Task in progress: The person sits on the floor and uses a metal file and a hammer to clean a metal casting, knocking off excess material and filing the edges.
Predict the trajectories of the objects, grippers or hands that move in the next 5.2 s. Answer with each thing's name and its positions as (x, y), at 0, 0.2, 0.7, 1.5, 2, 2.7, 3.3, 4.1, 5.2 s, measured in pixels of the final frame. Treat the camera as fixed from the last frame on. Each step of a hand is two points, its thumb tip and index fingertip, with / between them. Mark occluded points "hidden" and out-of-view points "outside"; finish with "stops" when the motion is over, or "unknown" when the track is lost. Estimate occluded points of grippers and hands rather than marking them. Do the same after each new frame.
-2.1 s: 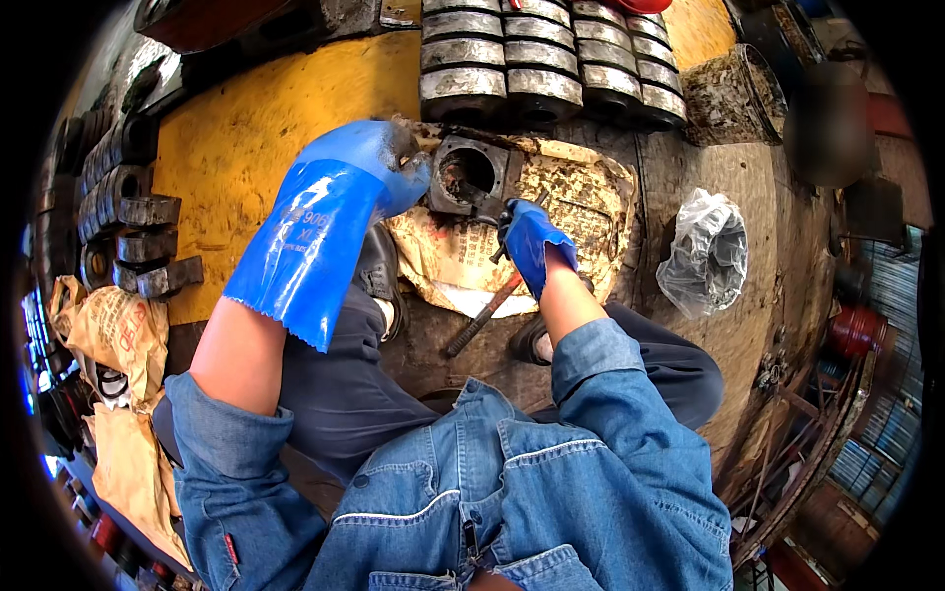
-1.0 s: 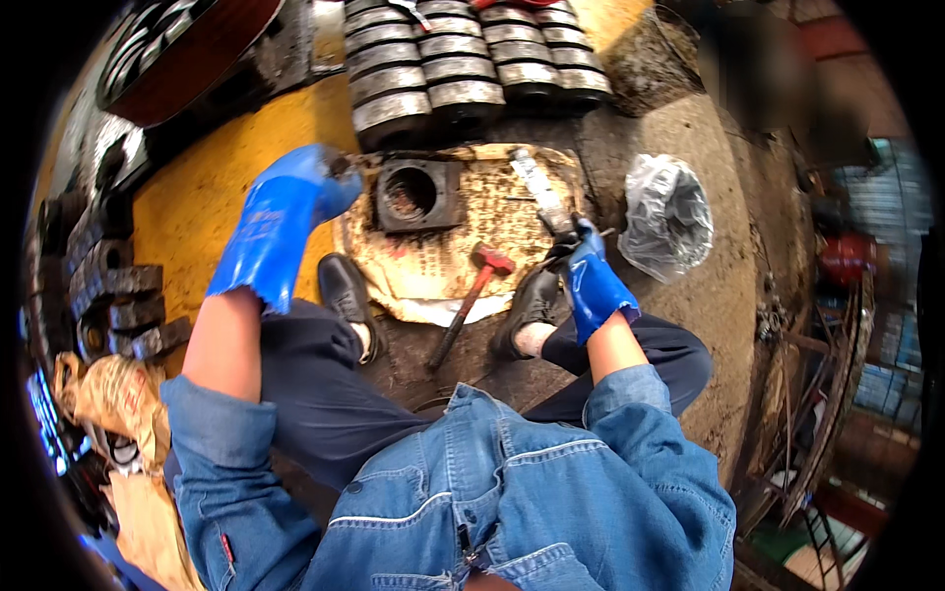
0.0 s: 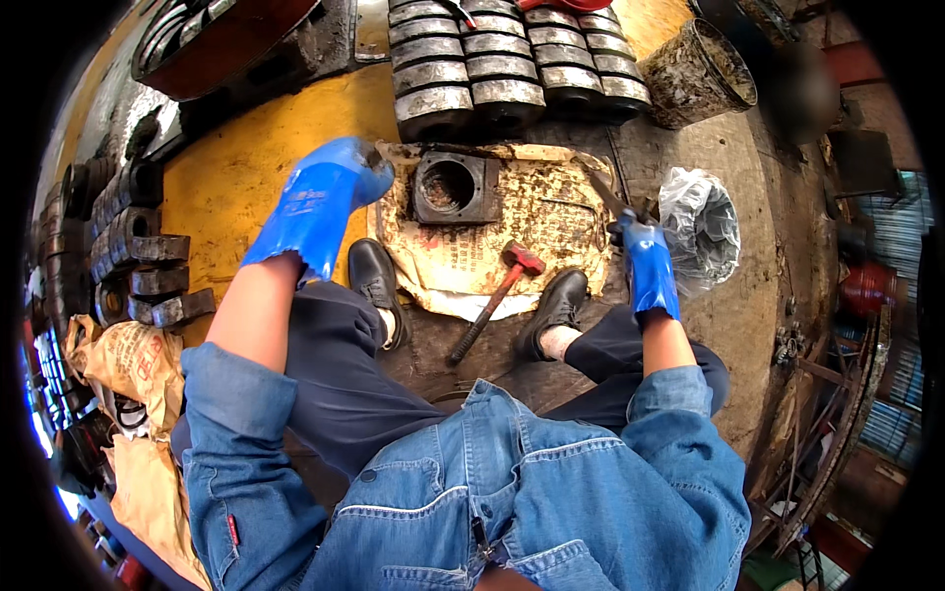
metal casting with round bore: (455, 188) (455, 188) (455, 188) (502, 187) (523, 188) stops
flat metal file with dark handle: (607, 195) (576, 176) (545, 197) (556, 216) (591, 140) (524, 145) (522, 149) (715, 271) (646, 238)
left hand: (389, 174)/(371, 166) (405, 190)/(391, 186) (436, 208)/(425, 215) (494, 205)/(471, 198) (545, 227)/(506, 205) (539, 254)/(535, 263) (541, 263)/(540, 266) (514, 243)/(518, 256) (498, 105)/(492, 121)
right hand: (623, 208)/(616, 221) (596, 178)/(596, 194) (583, 191)/(584, 208) (598, 214)/(588, 221) (639, 149)/(630, 152) (539, 108)/(546, 115) (552, 98)/(552, 111) (719, 285)/(716, 284) (642, 250)/(644, 240)

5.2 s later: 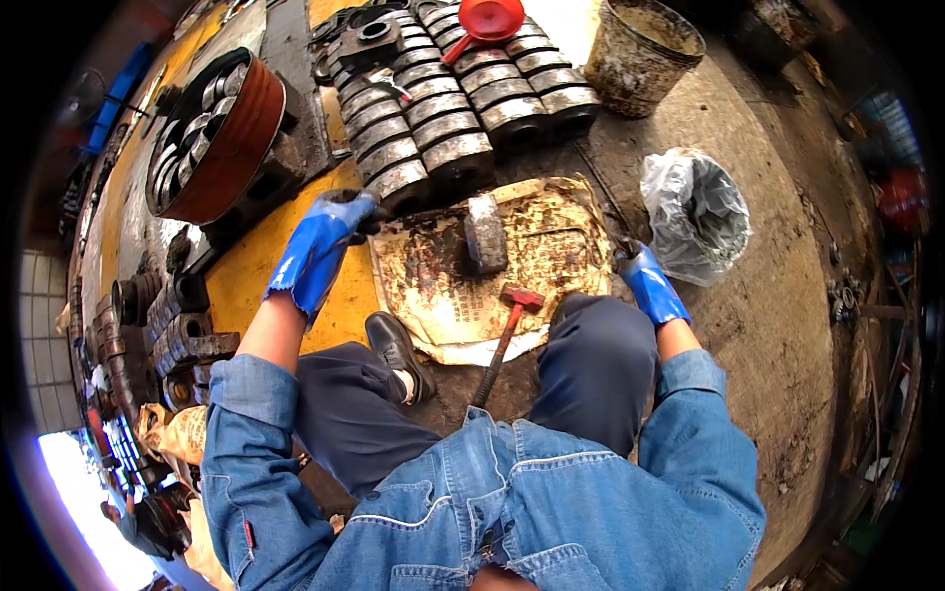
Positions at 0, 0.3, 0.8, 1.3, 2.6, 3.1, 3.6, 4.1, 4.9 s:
metal casting with round bore: (484, 232) (484, 232) (492, 241) (384, 267) (228, 360) stops
metal casting with round bore: (456, 161) (456, 161) (456, 161) (456, 161) (456, 161) (456, 161) (456, 161) (447, 165) (460, 186)
flat metal file with dark handle: (619, 236) (577, 206) hidden hidden hidden (567, 206) stops
left hand: (375, 196)/(385, 207) (406, 244)/(403, 250) (478, 237)/(478, 241) (358, 265)/(378, 258) (208, 242)/(228, 224) (315, 175)/(329, 161) (379, 207)/(375, 196) (439, 161)/(433, 145) (456, 186)/(451, 175)
right hand: (616, 251)/(616, 240) (598, 242)/(598, 219) (510, 249)/(515, 247) (405, 259)/(414, 248) (480, 140)/(453, 139) (578, 108)/(563, 109) (544, 158)/(539, 161) (451, 182)/(445, 191) (455, 203)/(452, 208)

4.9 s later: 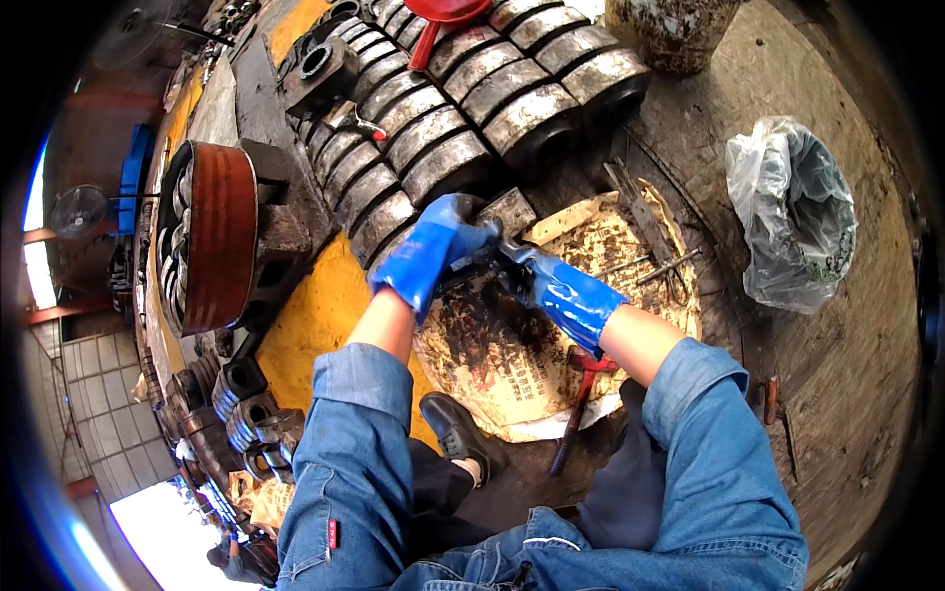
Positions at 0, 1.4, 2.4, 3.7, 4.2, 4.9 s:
metal casting with round bore: (499, 225) (488, 337) (473, 314) stops
red hammer with dark handle: (580, 399) (580, 399) (580, 399) (580, 399) (588, 391) (590, 338)
steel punch rod: (669, 266) (669, 266) (669, 266) (454, 314) (453, 293) (452, 268)
left hand: (494, 227)/(484, 208) (475, 334)/(472, 329) (476, 376)/(480, 364) (406, 394)/(394, 379) (403, 387)/(392, 391) (404, 361)/(401, 342)
right hand: (499, 244)/(497, 250) (469, 371)/(466, 371) (699, 244)/(707, 232) (550, 302)/(540, 301) (580, 398)/(593, 395) (573, 334)/(573, 343)

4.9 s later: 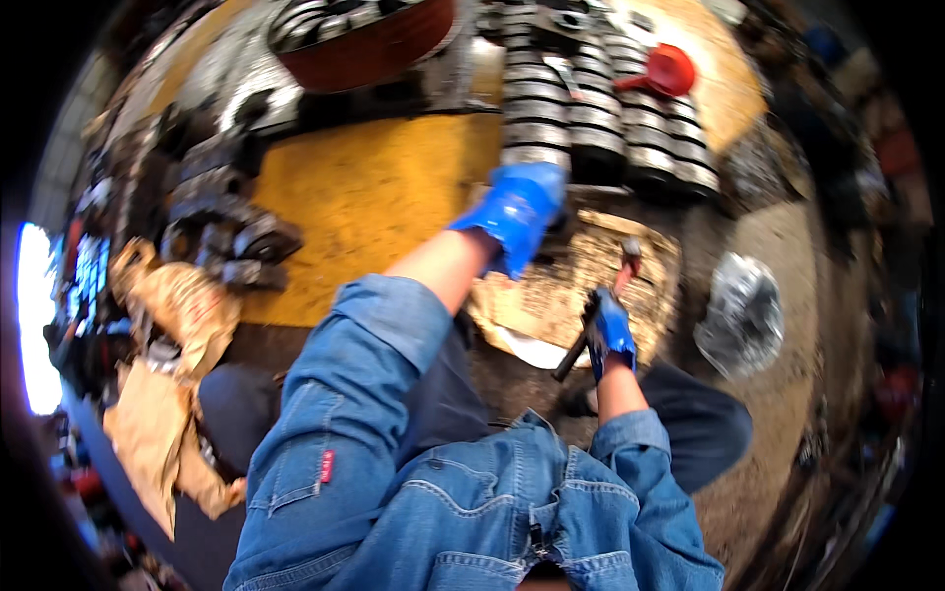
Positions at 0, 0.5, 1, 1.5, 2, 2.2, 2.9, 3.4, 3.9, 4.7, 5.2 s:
red hammer with dark handle: (611, 295) (739, 257) (679, 252) (615, 250) (604, 266) (616, 259) (612, 269) (614, 265) (624, 256) (628, 258) (633, 284)
steel punch rod: (591, 189) (583, 193) (580, 203) (567, 207) (574, 212) (569, 210) (578, 209) (569, 209) (570, 213) (575, 212) (576, 230)
left hand: (549, 205)/(548, 196) (548, 201)/(552, 189) (552, 208)/(546, 202) (544, 215)/(544, 207) (551, 214)/(555, 202) (551, 213)/(554, 204) (560, 221)/(565, 210) (547, 217)/(551, 211) (544, 222)/(545, 212) (553, 221)/(551, 213) (547, 227)/(545, 219)
right hand: (600, 288)/(594, 294) (718, 242)/(701, 239) (674, 229)/(648, 243) (605, 249)/(594, 258) (597, 266)/(590, 274) (614, 245)/(597, 265) (608, 264)/(596, 271) (605, 257)/(595, 268) (616, 247)/(594, 263) (618, 250)/(603, 268) (637, 264)/(617, 272)

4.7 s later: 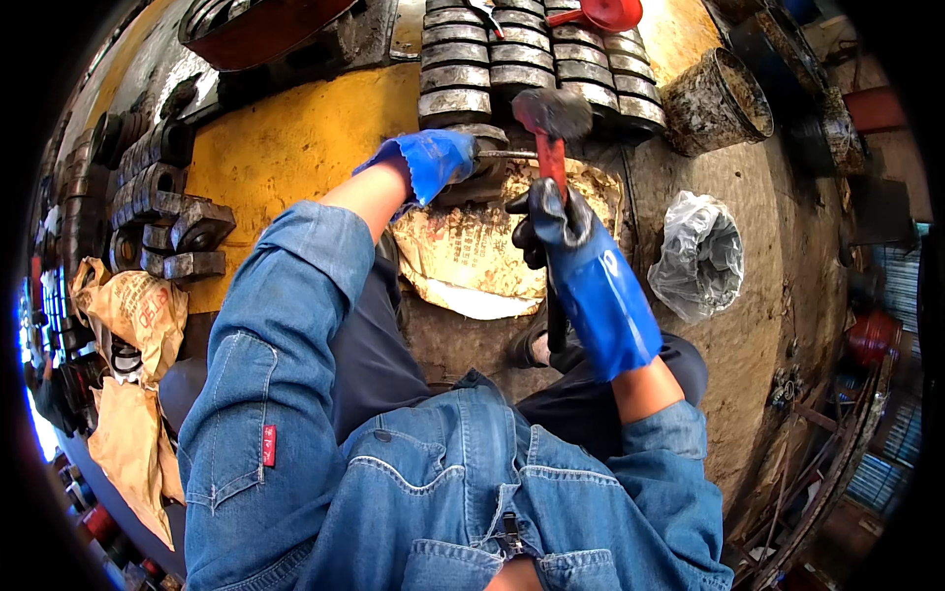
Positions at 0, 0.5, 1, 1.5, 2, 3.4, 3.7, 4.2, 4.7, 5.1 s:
flat metal file with dark handle: hidden hidden hidden hidden hidden (510, 168) (497, 175) (488, 151) (493, 111) (496, 113)
red hammer with dark handle: (554, 195) (573, 223) (545, 253) (551, 265) stops
steel punch rod: (502, 154) (505, 172) (475, 101) (537, 208) (630, 162) (568, 150) (542, 147) (556, 142) (583, 163) (585, 169)
dark metal ring: hidden hidden hidden hidden hidden hidden (463, 178) (434, 142) (426, 75) (422, 74)
left hand: (471, 164)/(470, 157) (465, 172)/(463, 164) (435, 128)/(429, 120) (503, 230)/(500, 216) (449, 162)/(441, 140) (416, 174)/(408, 173) (441, 184)/(431, 188) (434, 150)/(433, 147) (424, 96)/(413, 66) (408, 85)/(411, 77)
right hand: (531, 186)/(521, 207) (569, 201)/(548, 212) (566, 215)/(582, 217) (544, 235)/(545, 213) (616, 172)/(615, 183) (546, 151)/(542, 165) (524, 154)/(517, 158) (531, 133)/(532, 138) (563, 129)/(550, 127) (561, 128)/(537, 140)

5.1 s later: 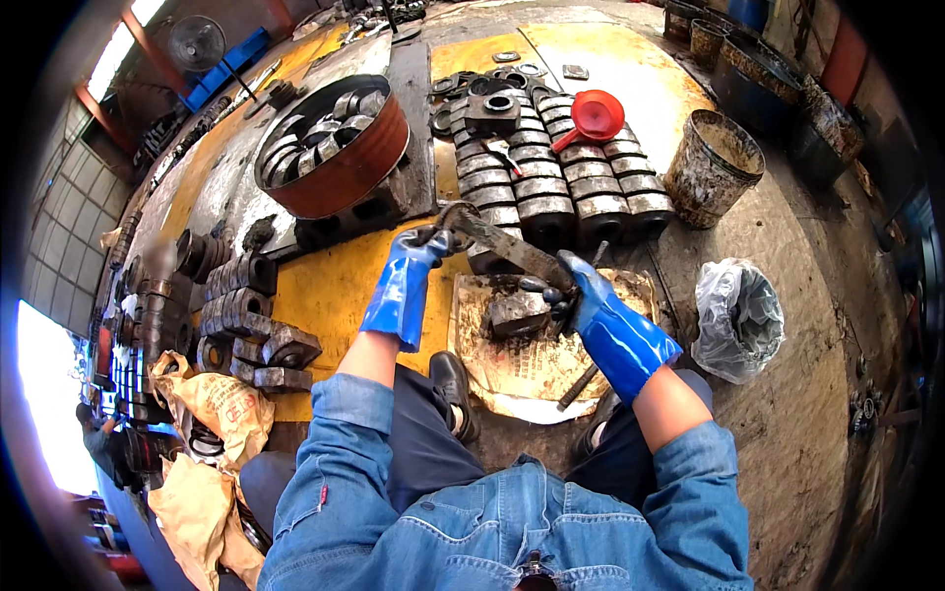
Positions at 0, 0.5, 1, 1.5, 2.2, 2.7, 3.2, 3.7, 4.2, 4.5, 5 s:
flat metal file with dark handle: (512, 248) (514, 266) (511, 266) (490, 282) (506, 276) (515, 281) (502, 293) (492, 271) (554, 232) (509, 241) (527, 238)
steel punch rod: (588, 275) (584, 287) (586, 278) (519, 336) (532, 339) (565, 347) (571, 365) (544, 347) (585, 286) (573, 320) (571, 287)
dark metal ring: (456, 225) (466, 219) (463, 231) (457, 239) (460, 252) (466, 273) (467, 306) (473, 252) (475, 230) (451, 208) (491, 211)
left hand: (448, 235)/(449, 228) (448, 228)/(456, 226) (447, 239)/(451, 236) (455, 242)/(457, 244) (453, 248)/(457, 251) (452, 261)/(459, 267) (453, 286)/(461, 291) (473, 251)/(475, 257) (463, 229)/(468, 230) (427, 216)/(444, 213) (459, 219)/(495, 233)
right hand: (562, 248)/(548, 262) (558, 260)/(550, 269) (555, 269)/(547, 279) (517, 327)/(508, 291) (553, 330)/(529, 296) (579, 328)/(543, 297) (575, 328)/(539, 304) (550, 324)/(524, 294) (582, 285)/(576, 253) (564, 300)/(546, 267) (559, 283)/(545, 251)

